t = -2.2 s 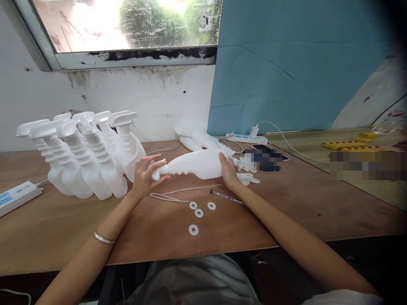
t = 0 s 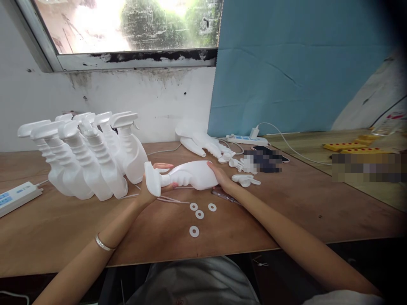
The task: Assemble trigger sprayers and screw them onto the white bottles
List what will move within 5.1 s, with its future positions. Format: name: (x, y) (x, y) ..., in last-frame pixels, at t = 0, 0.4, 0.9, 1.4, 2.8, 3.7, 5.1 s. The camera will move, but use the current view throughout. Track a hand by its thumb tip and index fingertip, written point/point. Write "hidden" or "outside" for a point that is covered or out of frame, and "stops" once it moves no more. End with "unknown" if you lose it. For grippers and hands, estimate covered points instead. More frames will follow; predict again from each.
white spray bottle with trigger head: (188, 175) (187, 171) (185, 169) (166, 173) (148, 155) stops
left hand: (176, 184)/(170, 167) (177, 181)/(175, 166) (183, 187)/(184, 179) (169, 170)/(166, 161) (154, 170)/(142, 157) (153, 171)/(142, 152) (152, 168)/(140, 156)
right hand: (208, 162)/(203, 171) (211, 160)/(204, 166) (211, 160)/(202, 163) (197, 175)/(194, 170) (194, 184)/(192, 179) (195, 192)/(191, 185) (195, 193)/(191, 186)

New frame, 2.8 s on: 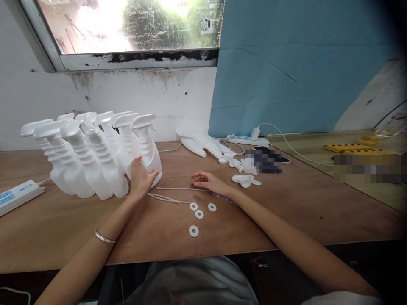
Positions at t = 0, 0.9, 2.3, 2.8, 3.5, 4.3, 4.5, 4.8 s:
white trigger sprayer head: (245, 180) (245, 180) (245, 180) (245, 180) (245, 180) (208, 174) (200, 177) (198, 177)
left hand: (154, 169)/(143, 156) (153, 170)/(142, 152) (153, 167)/(141, 155) (153, 166)/(141, 154) (174, 179)/(175, 174) (190, 211)/(196, 205) (191, 209)/(196, 205) (193, 213)/(198, 208)
right hand: (194, 184)/(192, 179) (195, 192)/(191, 185) (195, 193)/(191, 186) (195, 193)/(191, 185) (194, 190)/(191, 184) (212, 179)/(206, 170) (209, 180)/(200, 173) (204, 179)/(199, 175)

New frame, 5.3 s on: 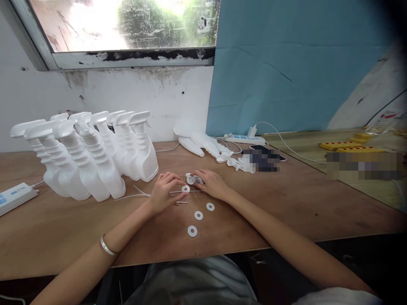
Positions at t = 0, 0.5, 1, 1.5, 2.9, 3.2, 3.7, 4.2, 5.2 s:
white trigger sprayer head: (193, 179) (184, 184) (184, 185) (184, 186) (184, 190) (184, 190) (185, 192) (184, 193) (176, 176)
white ring gasket: (186, 189) (181, 182) (182, 182) (183, 181) hidden hidden hidden hidden hidden
left hand: (187, 192)/(185, 186) (182, 186)/(182, 178) (182, 187)/(184, 178) (184, 188)/(184, 179) (184, 198)/(180, 189) (184, 196)/(179, 190) (183, 197)/(182, 190) (184, 200)/(180, 193) (176, 182)/(173, 174)
right hand: (194, 183)/(192, 176) (185, 188)/(183, 181) (184, 188)/(183, 180) (186, 187)/(183, 180) (188, 197)/(185, 189) (188, 197)/(184, 190) (188, 197)/(182, 191) (188, 198)/(182, 194) (188, 191)/(188, 168)

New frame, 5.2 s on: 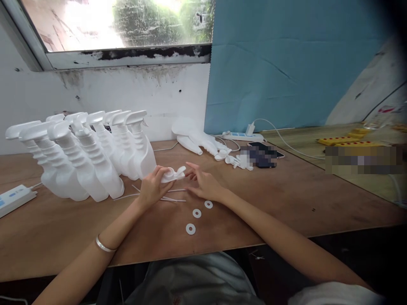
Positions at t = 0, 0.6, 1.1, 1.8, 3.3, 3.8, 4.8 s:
white trigger sprayer head: (173, 175) (165, 172) (178, 182) (181, 188) (183, 194) stops
thin white dip tube: (179, 190) (184, 178) (219, 143) (207, 157) (196, 145) (193, 145) (188, 146)
left hand: (173, 180)/(170, 173) (166, 175)/(162, 169) (177, 187)/(171, 179) (182, 194)/(179, 186) (185, 199)/(183, 183) (184, 199)/(183, 185) (184, 200)/(183, 189)
right hand: (186, 189)/(185, 167) (196, 177)/(196, 177) (209, 155)/(206, 157) (198, 165)/(197, 166) (182, 178)/(178, 178) stops

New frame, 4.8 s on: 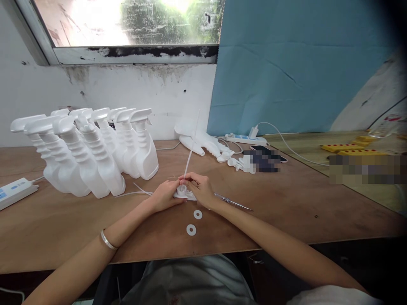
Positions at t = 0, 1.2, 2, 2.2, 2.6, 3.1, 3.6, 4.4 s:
thin white dip tube: (192, 147) (177, 155) (181, 158) (180, 158) (178, 158) (179, 159) (180, 157) (180, 173)
white plastic bottle: (207, 142) (207, 142) (207, 142) (207, 142) (203, 140) (201, 131) outside (205, 98)
right hand: (182, 181)/(180, 180) (179, 183)/(180, 186) (186, 180)/(181, 183) (201, 164)/(197, 162) (210, 154)/(213, 147) (205, 138)/(207, 140) (171, 66)/(174, 67) (177, 151)/(185, 143)

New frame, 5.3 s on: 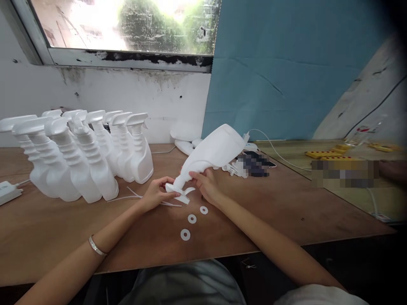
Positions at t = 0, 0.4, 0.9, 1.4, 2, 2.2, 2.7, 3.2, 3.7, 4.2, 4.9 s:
white trigger sprayer head: (178, 192) (174, 191) (166, 191) (166, 191) (167, 191) (165, 194) (165, 190) (165, 197) (164, 191) (165, 191) (168, 190)
white plastic bottle: (213, 152) (210, 160) (211, 166) (210, 167) (210, 166) (210, 166) (208, 167) (207, 167) (207, 167) (209, 167) (213, 166)
left hand: (180, 195)/(178, 186) (173, 180)/(178, 183) (169, 178)/(173, 182) (173, 181)/(173, 179) (172, 179)/(173, 181) (170, 176)/(172, 183) (177, 191)/(169, 183) (172, 178)/(173, 185) (178, 192)/(169, 184) (179, 192)/(171, 179) (173, 179)/(176, 186)
right hand: (190, 173)/(190, 170) (192, 175)/(188, 171) (186, 181)/(184, 176) (187, 180)/(185, 177) (187, 179)/(184, 177) (186, 181)/(183, 179) (185, 182)/(183, 181) (186, 182)/(182, 179) (185, 184)/(183, 184) (185, 182)/(184, 179) (189, 179)/(188, 176)

